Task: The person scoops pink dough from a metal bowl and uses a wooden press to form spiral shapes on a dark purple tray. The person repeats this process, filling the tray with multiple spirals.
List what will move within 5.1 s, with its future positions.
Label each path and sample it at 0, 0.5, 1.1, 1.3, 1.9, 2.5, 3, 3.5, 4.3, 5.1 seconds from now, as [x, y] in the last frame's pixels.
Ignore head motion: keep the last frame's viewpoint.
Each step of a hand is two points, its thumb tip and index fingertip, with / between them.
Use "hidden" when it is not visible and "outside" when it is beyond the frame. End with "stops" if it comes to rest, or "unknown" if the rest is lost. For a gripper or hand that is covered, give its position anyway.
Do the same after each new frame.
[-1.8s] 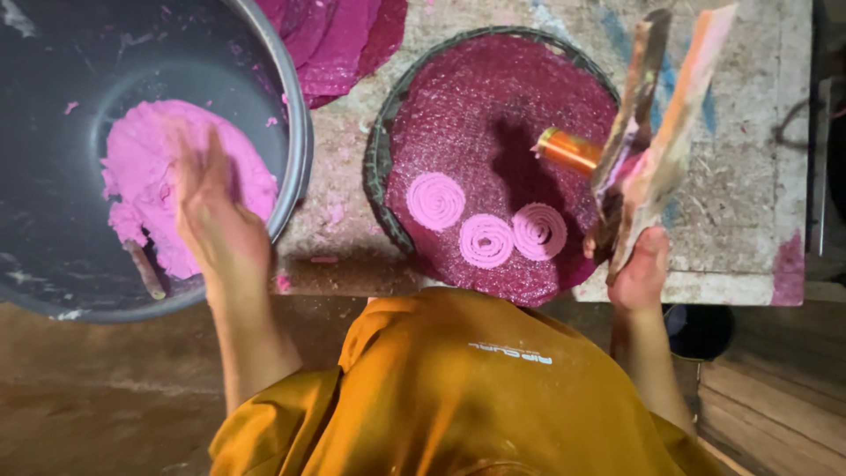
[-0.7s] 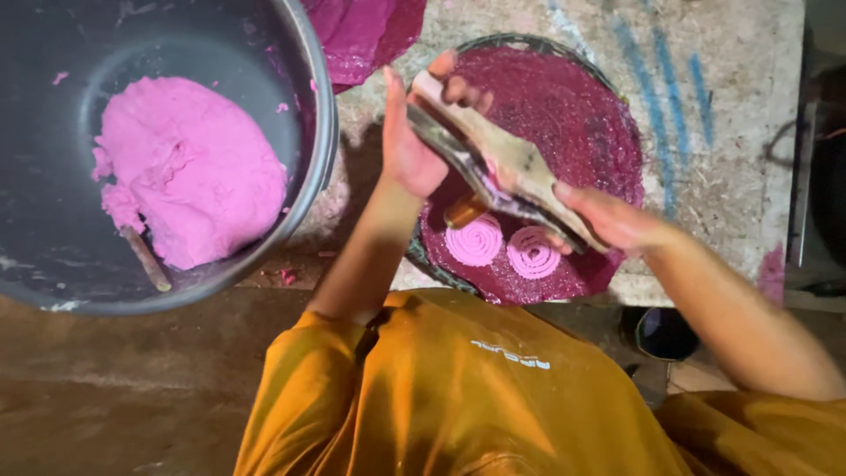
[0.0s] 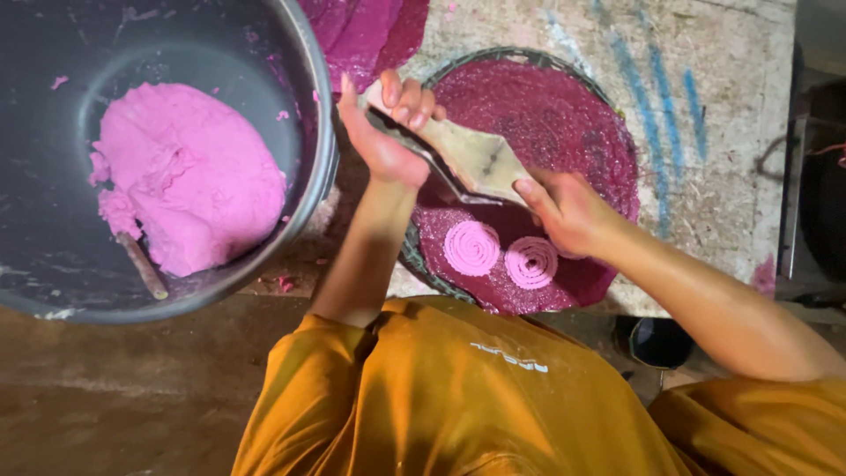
wooden dough press: [469, 159] [477, 160] [487, 165] [508, 137] [499, 163] [555, 179] [559, 157] [559, 146] [615, 151] [639, 164]
left hand: [348, 78]/[390, 106] [348, 74]/[391, 101] [359, 82]/[400, 109] [389, 50]/[426, 78] [382, 68]/[413, 99] [454, 64]/[484, 95] [472, 40]/[490, 71] [471, 120]/[487, 132] [436, 161]/[431, 118] [433, 174]/[452, 161]
right hand: [523, 182]/[520, 185] [529, 182]/[526, 189] [544, 183]/[539, 190] [557, 157]/[560, 153] [554, 180]/[556, 200] [610, 212]/[607, 237] [602, 187]/[592, 190] [610, 184]/[605, 209] [634, 212]/[596, 216] [651, 224]/[608, 223]

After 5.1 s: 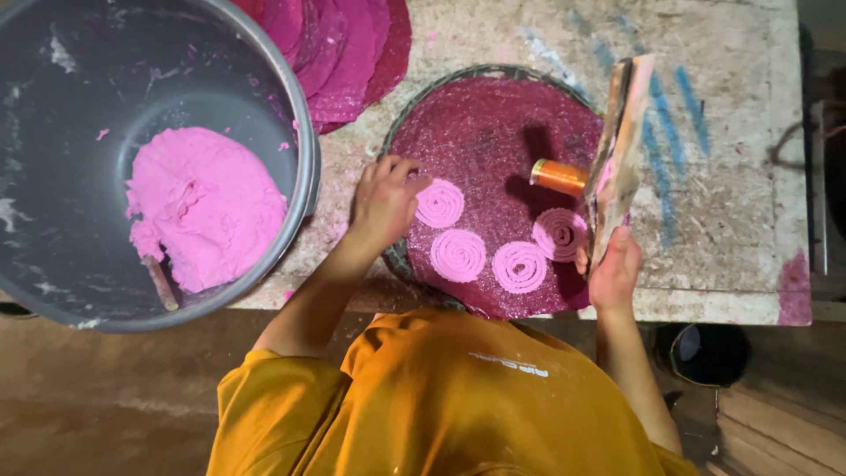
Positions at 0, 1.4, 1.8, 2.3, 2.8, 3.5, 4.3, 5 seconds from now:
wooden dough press: [611, 172] [421, 229] [315, 453] [60, 411] outside outside outside outside
round tray with dark purple mat: [500, 190] [462, 187] stops
small wooden spatula: [160, 283] [160, 283] [160, 283] [160, 283] [160, 283] hidden hidden [172, 202]
large lump of pink dough: [206, 206] [206, 206] [206, 206] [206, 206] [206, 206] [206, 206] [168, 228] [147, 250]
left hand: [412, 196]/[429, 183] [414, 226]/[425, 180] [332, 458]/[353, 425] [97, 394]/[115, 368] [1, 349]/[33, 345] outside outside outside
right hand: [628, 230]/[590, 232] [506, 274]/[514, 212] [365, 445]/[368, 374] [106, 463]/[129, 405] [87, 163]/outside [247, 228]/[238, 206] [131, 272]/[149, 257] [91, 227]/[115, 233]

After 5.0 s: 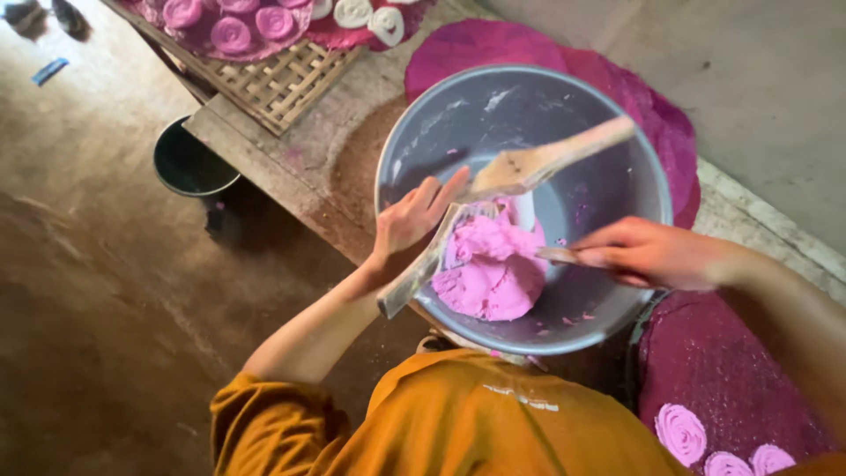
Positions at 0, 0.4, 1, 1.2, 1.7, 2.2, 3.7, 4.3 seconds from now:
wooden dough press: [473, 212] [468, 216] [482, 205] [463, 202] [468, 197] [473, 204] [527, 184] [758, 418]
small wooden spatula: [566, 255] [523, 248] [581, 239] [530, 240] [528, 238] [560, 244] hidden [446, 249]
left hand: [453, 225]/[455, 167] [472, 247]/[479, 225] [501, 244]/[505, 193] [463, 211]/[464, 176] [472, 210]/[469, 161] [489, 228]/[490, 175] [512, 234]/[522, 210] [744, 439]/[740, 405]
right hand: [582, 260]/[558, 263] [573, 282]/[534, 247] [550, 251]/[542, 232] [586, 275]/[564, 246] [582, 267]/[566, 246] [520, 242]/[517, 221] [611, 253]/[581, 201] outside

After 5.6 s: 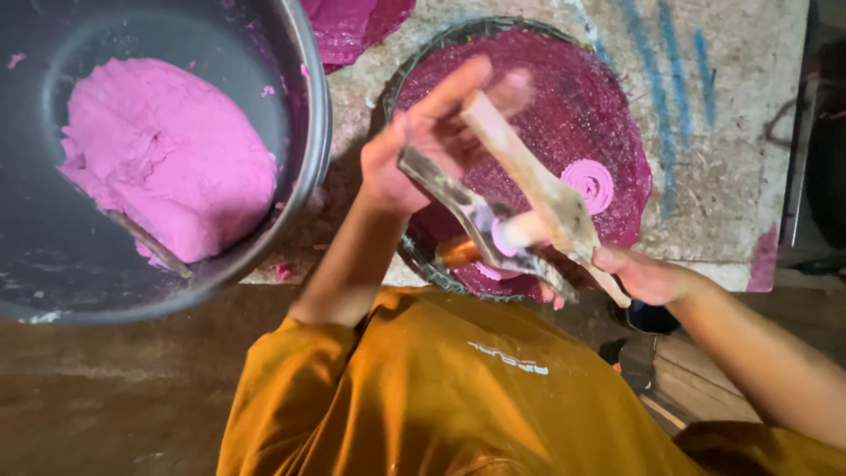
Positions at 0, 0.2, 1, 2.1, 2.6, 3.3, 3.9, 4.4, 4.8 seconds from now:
wooden dough press: [522, 218] [533, 208] [521, 200] [617, 142] [515, 192] [495, 183] [516, 186] [506, 188] [507, 152]
left hand: [398, 115]/[473, 66] [433, 118]/[469, 87] [390, 83]/[427, 97] [247, 172]/[240, 142] [403, 117]/[450, 90] [366, 92]/[405, 92] [389, 86]/[430, 88] [376, 78]/[418, 82] [381, 32]/[425, 42]
right hand: [600, 248]/[547, 264] [602, 233]/[563, 258] [590, 233]/[568, 260] [698, 213]/[590, 182] [592, 214]/[554, 253] [560, 212]/[539, 240] [589, 216]/[567, 250] [570, 218]/[553, 254] [566, 195]/[546, 220]

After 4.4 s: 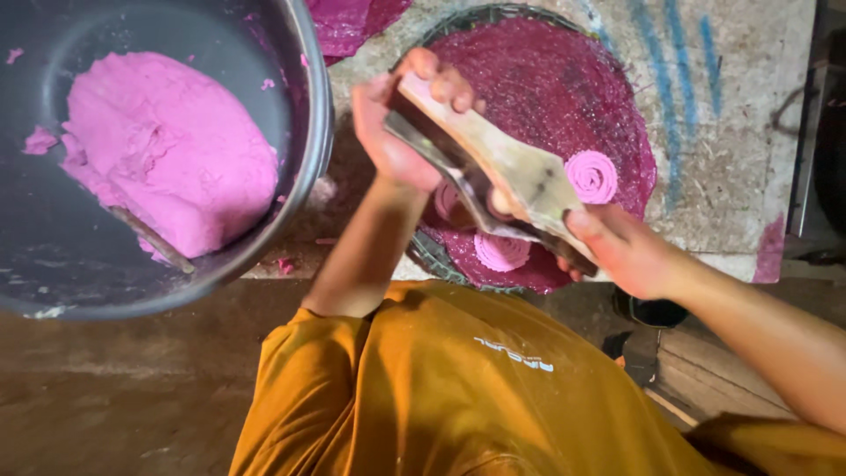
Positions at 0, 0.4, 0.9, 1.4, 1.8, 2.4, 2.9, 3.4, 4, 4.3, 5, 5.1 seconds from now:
wooden dough press: [513, 182] [513, 147] [568, 162] [597, 146] [632, 150] [660, 168] [653, 168] [507, 185] [471, 138] [479, 148] [474, 123] [460, 128]
left hand: [382, 73]/[425, 77] [387, 27]/[431, 36] [451, 47]/[493, 53] [509, 176]/[515, 133] [471, 147]/[478, 127] [440, 159]/[450, 159] [411, 136]/[381, 89] [384, 100]/[448, 65] [329, 56]/[371, 85] [322, 64]/[372, 90] [320, 21]/[372, 50] [306, 27]/[359, 55]
right hand: [577, 212]/[560, 249] [574, 189]/[553, 215] [628, 207]/[614, 236] [658, 201]/[618, 214] [675, 218]/[608, 210] [689, 242]/[608, 222] [689, 238]/[606, 219] [575, 203]/[553, 243] [521, 165]/[526, 175] [534, 172]/[536, 180] [531, 148]/[533, 164] [523, 156]/[524, 175]

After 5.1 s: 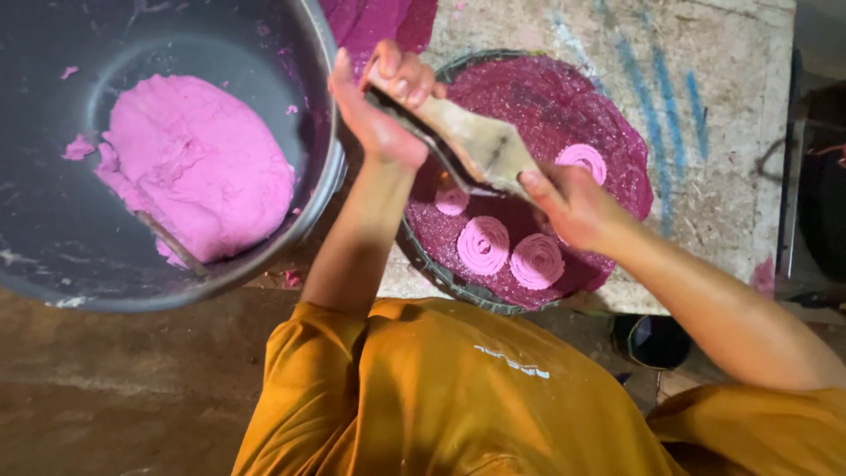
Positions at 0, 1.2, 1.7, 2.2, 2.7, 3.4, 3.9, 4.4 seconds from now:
wooden dough press: [473, 148] [531, 132] [595, 100] [593, 144] [599, 164] [622, 165] [470, 427] outside
left hand: [341, 54]/[386, 80] [443, 61]/[488, 59] [500, 138]/[502, 120] [441, 145]/[442, 137] [430, 189]/[426, 181] [417, 202]/[430, 195] [490, 364]/[490, 357] [234, 455]/[264, 399]
right hand: [530, 175]/[530, 195] [587, 169]/[580, 188] [636, 150]/[617, 180] [633, 206]/[589, 213] [630, 228]/[579, 226] [650, 233]/[596, 220] [582, 370]/[584, 316] outside/[326, 462]

